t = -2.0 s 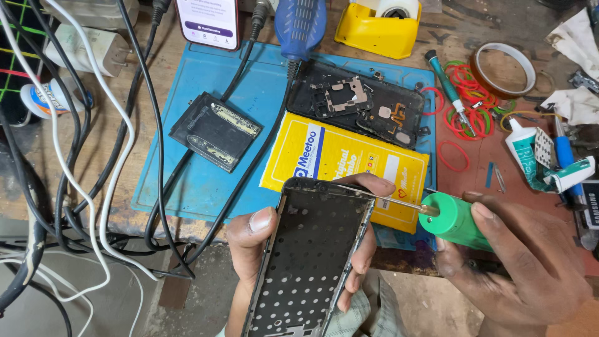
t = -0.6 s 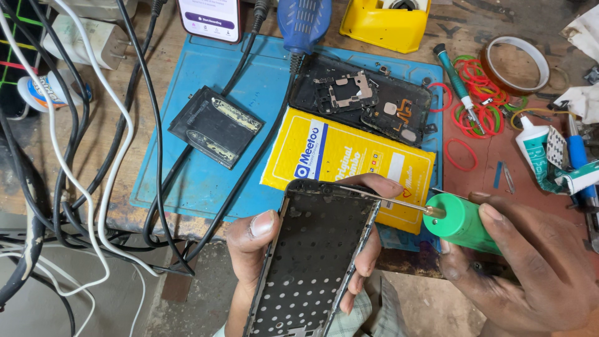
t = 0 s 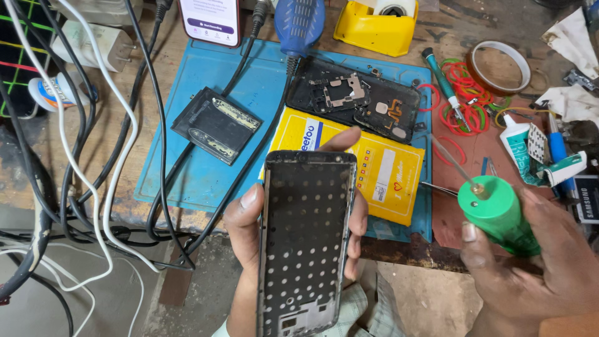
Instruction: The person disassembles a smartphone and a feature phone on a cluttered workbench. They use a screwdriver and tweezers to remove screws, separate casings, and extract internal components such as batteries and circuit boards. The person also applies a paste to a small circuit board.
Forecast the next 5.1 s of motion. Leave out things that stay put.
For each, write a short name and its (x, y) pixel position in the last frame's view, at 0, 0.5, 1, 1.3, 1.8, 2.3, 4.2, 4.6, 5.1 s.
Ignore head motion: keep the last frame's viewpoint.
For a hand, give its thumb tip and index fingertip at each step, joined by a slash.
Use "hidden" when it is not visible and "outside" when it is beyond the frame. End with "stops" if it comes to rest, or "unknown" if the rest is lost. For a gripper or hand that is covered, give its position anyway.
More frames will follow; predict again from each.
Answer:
opened smartphone chassis: (305, 243) (325, 277) (315, 284) (318, 281) (331, 216) (339, 178) (312, 167) stops
green rotary glue remover tool: (498, 213) (481, 237) (474, 237) (468, 238) (547, 230) (529, 209) (521, 186) stops
keypad feature phone: hidden hidden hidden hidden hidden hidden hidden (593, 312) (406, 265)
left hand: (246, 185)/(352, 137) (280, 220)/(373, 178) (278, 216)/(355, 186) (283, 219)/(358, 191) (243, 186)/(266, 112) (355, 119)/(293, 77) (304, 189)/(289, 181) (324, 243)/(301, 223) (357, 255)/(358, 218)
right hand: (471, 230)/(522, 201) (466, 263)/(509, 235) (461, 267)/(491, 234) (458, 268)/(490, 234) (513, 245)/(567, 225) (505, 226)/(550, 202) outside (534, 304)/(538, 261) (449, 287)/(431, 234)

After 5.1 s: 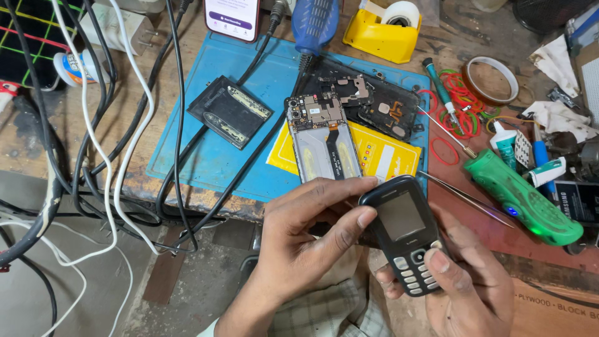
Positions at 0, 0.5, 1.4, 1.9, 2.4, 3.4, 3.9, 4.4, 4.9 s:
keypad feature phone: (406, 236) (407, 234) (447, 216) (457, 217) (474, 219) (460, 236) (354, 279) (353, 280) (364, 286)
left hand: (365, 218)/(367, 186) (361, 175)/(372, 152) (404, 176)/(414, 170) (405, 178)/(416, 176) (408, 185)/(415, 184) (405, 262)/(410, 224) (316, 298)/(321, 261) (312, 300)/(320, 267) (330, 301)/(325, 264)
right hand: (443, 260)/(427, 215) (487, 286)/(405, 222) (520, 262)/(470, 214) (521, 236)/(468, 197) (576, 259)/(498, 220) (525, 260)/(492, 229) (397, 311)/(379, 279) (392, 318)/(375, 288) (402, 318)/(386, 287)

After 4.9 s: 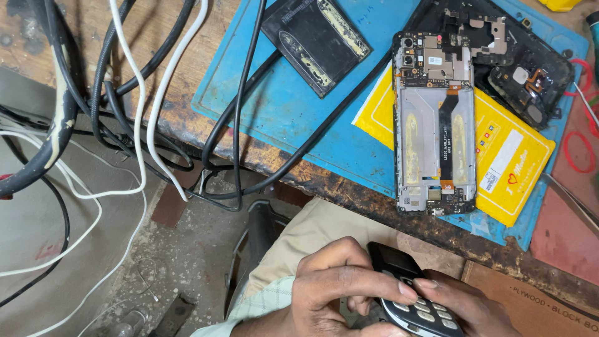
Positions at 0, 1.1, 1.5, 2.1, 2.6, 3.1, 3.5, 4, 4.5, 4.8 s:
opened smartphone chassis: (434, 123) (434, 123) (434, 123) (555, 107) (530, 81) stops
keypad feature phone: (410, 292) (367, 285) (308, 251) (312, 269) (361, 195) (391, 194) (441, 147) (457, 158) (428, 164) (428, 160)
black feature phone back cover: hidden hidden hidden (317, 263) (362, 186) (396, 190) (446, 144) (475, 155) (431, 161) (432, 158)
left hand: outside/(399, 286) (354, 282)/(337, 223) (293, 257)/(291, 200) (314, 289)/(314, 179) (337, 194)/(318, 95) (423, 211)/(355, 97) (511, 177)/(451, 40) (511, 234)/(484, 52) (482, 219)/(411, 39) (470, 210)/(404, 39)
right hand: (426, 317)/(417, 283) (381, 335)/(375, 313) (421, 238)/(511, 212) (521, 171)/outside (466, 202)/(498, 178) (441, 277)/(457, 256) (458, 231)/(484, 212) (470, 241)/(506, 201) (437, 235)/(478, 196) (434, 222)/(479, 193)

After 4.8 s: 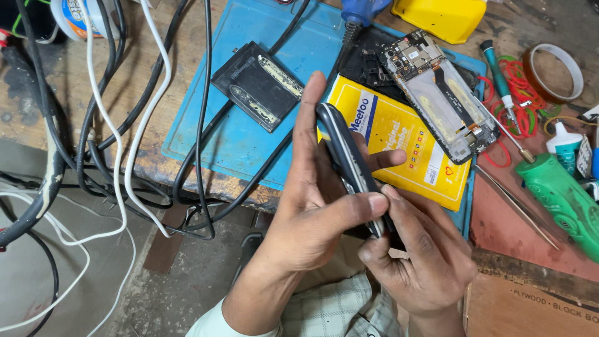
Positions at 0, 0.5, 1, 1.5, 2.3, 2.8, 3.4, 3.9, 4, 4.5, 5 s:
keypad feature phone: (350, 170) (344, 177) (336, 181) (366, 197) (363, 189) (268, 155) (285, 167) (303, 171) (313, 167) (416, 226) (407, 184)
black feature phone back cover: (359, 168) (364, 178) (411, 134) (386, 124) stops
white feature phone battery: hidden hidden (335, 198) (359, 217) (358, 216) (415, 160) (388, 133) stops
yellow SIM card: hidden hidden hidden hidden hidden (296, 176) (312, 192) (328, 197) (341, 192) (418, 222) hidden
left hand: (376, 203)/(315, 82) (360, 210)/(316, 84) (305, 184)/(328, 95) (338, 187)/(373, 130) (345, 179)/(356, 136) (219, 162)/(220, 103) (228, 164)/(241, 106) (250, 167)/(269, 108) (267, 176)/(273, 117) (422, 243)/(418, 229) (386, 213)/(388, 173)
right hand: (372, 221)/(395, 190) (385, 215)/(406, 192) (441, 158)/(469, 138) (387, 246)/(393, 197) (365, 235)/(395, 186) (423, 189)/(444, 182) (396, 209)/(404, 192) (344, 238)/(368, 195) (369, 221)/(390, 184) (465, 225)/(514, 224) (514, 217)/(540, 191)

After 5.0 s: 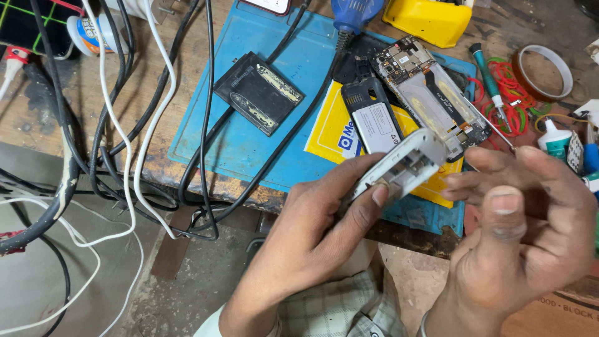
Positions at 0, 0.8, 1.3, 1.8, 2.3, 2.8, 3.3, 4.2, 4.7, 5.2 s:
keypad feature phone: (395, 173) (390, 69) (394, 71) (355, 173) (346, 168) (346, 168) (346, 168) (359, 203) (358, 199) (355, 194)
teal precision screwdriver: (489, 84) (489, 84) (484, 71) (596, 54) (541, 115) (477, 106) (483, 122) (489, 150) (491, 148) (475, 162)
left hand: (376, 201)/(377, 165) (365, 105)/(377, 57) (383, 93)/(390, 46) (352, 191)/(354, 147) (359, 187)/(345, 133) (358, 208)/(334, 141) (364, 214)/(331, 146) (382, 225)/(370, 177) (381, 228)/(370, 175) (384, 220)/(369, 169)
right hand: (494, 198)/(518, 173) (555, 114)/(567, 93) (492, 93)/(503, 77) outside/(585, 56) (486, 139)/(564, 116) (435, 137)/(561, 96) (450, 153)/(553, 118) (460, 179)/(560, 145) (452, 177)/(564, 145) (437, 194)/(531, 167)

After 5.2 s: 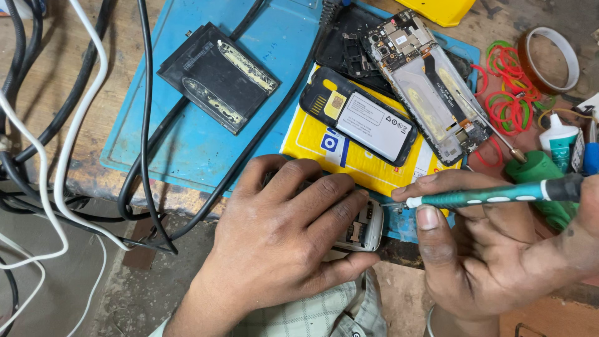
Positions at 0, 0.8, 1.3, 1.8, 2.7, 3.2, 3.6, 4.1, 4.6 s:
keypad feature phone: (339, 223) (341, 216) (328, 202) (328, 199) (327, 197) (329, 199) (290, 186) (290, 186) (323, 194)
teal precision screwdriver: (487, 196) (484, 191) (479, 180) (493, 194) (502, 191) (543, 207) (572, 203) (541, 205) (481, 230)
left hand: (371, 261)/(358, 195) (377, 260)/(366, 195) (376, 253)/(363, 198) (378, 246)/(374, 188) (376, 245)/(374, 190) (387, 203)/(399, 184) (397, 169)/(411, 154) (395, 185)/(400, 120) (368, 240)/(351, 179)
right hand: (433, 220)/(557, 213) (456, 205)/(585, 174) (445, 204)/(579, 179) (446, 210)/(581, 197) (462, 212)/outside (513, 216)/outside (566, 211)/(578, 192) (494, 229)/outside (512, 303)/(487, 212)

